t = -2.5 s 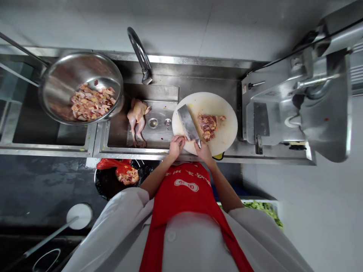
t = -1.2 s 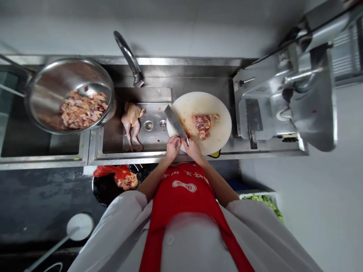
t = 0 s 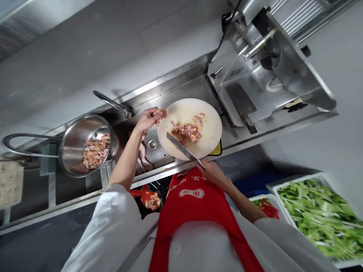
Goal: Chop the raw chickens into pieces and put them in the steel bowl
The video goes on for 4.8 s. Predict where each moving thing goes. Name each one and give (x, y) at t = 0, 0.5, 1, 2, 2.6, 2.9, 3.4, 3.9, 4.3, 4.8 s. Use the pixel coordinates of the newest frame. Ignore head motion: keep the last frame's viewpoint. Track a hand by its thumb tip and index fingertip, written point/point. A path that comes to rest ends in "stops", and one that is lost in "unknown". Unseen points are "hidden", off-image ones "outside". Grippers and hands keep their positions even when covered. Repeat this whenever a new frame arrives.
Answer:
steel cleaver: (180, 147) (191, 141) (175, 119) (172, 139) (186, 134) (166, 98) (161, 125) (165, 123) (162, 139) (179, 135)
long raw chicken strip: (162, 115) (159, 142) (159, 153) (149, 153) (169, 147) (169, 147) (168, 147) (170, 147) (166, 150) (172, 148)
left hand: (163, 112)/(162, 114) (157, 139)/(158, 144) (158, 152)/(160, 154) (149, 150)/(151, 153) (170, 148)/(168, 148) (166, 151)/(164, 152) (166, 151)/(164, 152) (165, 151)/(164, 152) (165, 150)/(164, 152) (171, 147)/(169, 149)
right hand: (198, 166)/(199, 165) (205, 157)/(208, 158) (192, 150)/(199, 148) (188, 158)/(193, 157) (199, 149)/(204, 150) (180, 143)/(185, 139) (175, 150)/(181, 147) (180, 148)/(186, 144) (178, 156)/(182, 155) (190, 151)/(196, 150)

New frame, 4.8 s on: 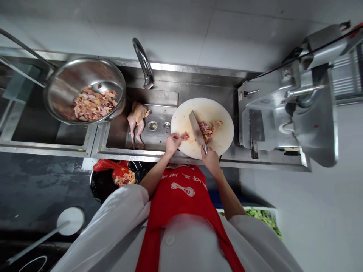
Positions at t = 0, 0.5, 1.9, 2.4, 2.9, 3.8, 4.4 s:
steel cleaver: (197, 128) (184, 123) (236, 134) (192, 140) (187, 145) (208, 126) (189, 129)
raw chicken strip: hidden hidden (194, 118) (179, 124) (188, 119) (182, 132) (180, 134)
left hand: (183, 136)/(179, 137) (181, 139)/(182, 138) (198, 121)/(196, 121) (180, 123)/(180, 125) (191, 122)/(190, 121) (177, 133)/(176, 135) (175, 135)/(177, 138)
right hand: (202, 148)/(206, 149) (189, 145)/(192, 146) (229, 158)/(225, 163) (202, 162)/(203, 164) (202, 166)/(204, 167) (212, 152)/(215, 154) (196, 148)/(199, 148)

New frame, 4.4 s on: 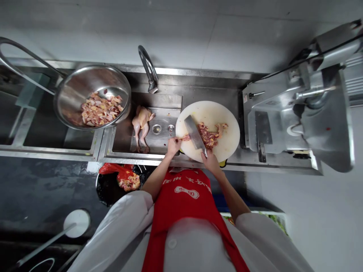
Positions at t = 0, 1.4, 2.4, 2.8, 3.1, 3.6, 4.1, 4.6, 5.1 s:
steel cleaver: (194, 133) (209, 115) (197, 137) (197, 143) (210, 136) (224, 103) (199, 127) (191, 127) (218, 100)
small pale chicken piece: (219, 129) (219, 129) (219, 129) (223, 122) (212, 118) (191, 138) stops
left hand: (180, 139)/(182, 142) (184, 141)/(186, 141) (224, 120)/(225, 119) (226, 122)/(226, 120) (208, 124)/(209, 121) (181, 136)/(181, 135) (185, 136)/(185, 138) (189, 141)/(190, 140) (172, 137)/(173, 138)
right hand: (202, 153)/(204, 153) (212, 147)/(216, 148) (205, 156)/(206, 157) (202, 158)/(203, 159) (214, 156)/(215, 157) (216, 145)/(219, 144) (204, 148)/(207, 148) (195, 149)/(197, 150) (203, 146)/(208, 144)

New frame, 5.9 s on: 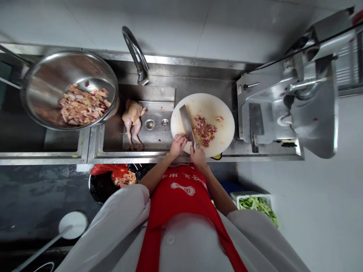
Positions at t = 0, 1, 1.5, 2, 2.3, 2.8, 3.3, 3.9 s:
steel cleaver: (187, 124) (215, 120) (216, 127) (215, 124) (215, 121) (141, 92) (68, 67) (197, 132)
pile of chopped chicken: (204, 131) (204, 131) (203, 129) (201, 130) (204, 126) (141, 99) (84, 104) (84, 104)
left hand: (186, 140)/(188, 140) (188, 134)/(187, 130) (215, 138)/(209, 120) (216, 135)/(212, 123) (221, 128)/(218, 118) (142, 99)/(126, 80) (54, 90)/(54, 95) (102, 94)/(107, 91)
right hand: (193, 147)/(195, 148) (218, 145)/(221, 147) (226, 145)/(226, 146) unknown

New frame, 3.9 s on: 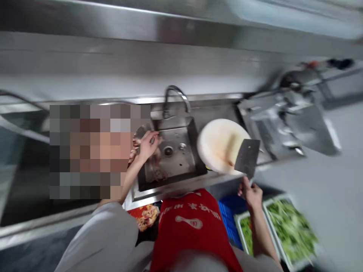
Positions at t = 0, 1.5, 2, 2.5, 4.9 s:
right hand: (245, 179)/(246, 186) (244, 173)/(247, 178) unknown

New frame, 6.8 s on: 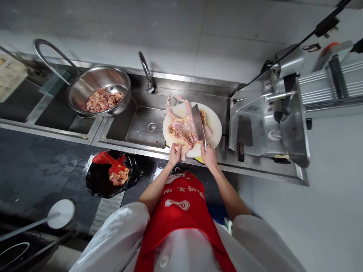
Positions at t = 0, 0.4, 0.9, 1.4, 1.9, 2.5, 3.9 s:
steel cleaver: (198, 123) (190, 126) (191, 126) (189, 126) (192, 127) (198, 95) (190, 129)
right hand: (201, 145)/(204, 146) (197, 145)/(201, 146) (196, 143)/(199, 145) (195, 146)/(199, 147) (196, 141)/(199, 145) (196, 135)/(202, 133) (194, 144)/(198, 145)

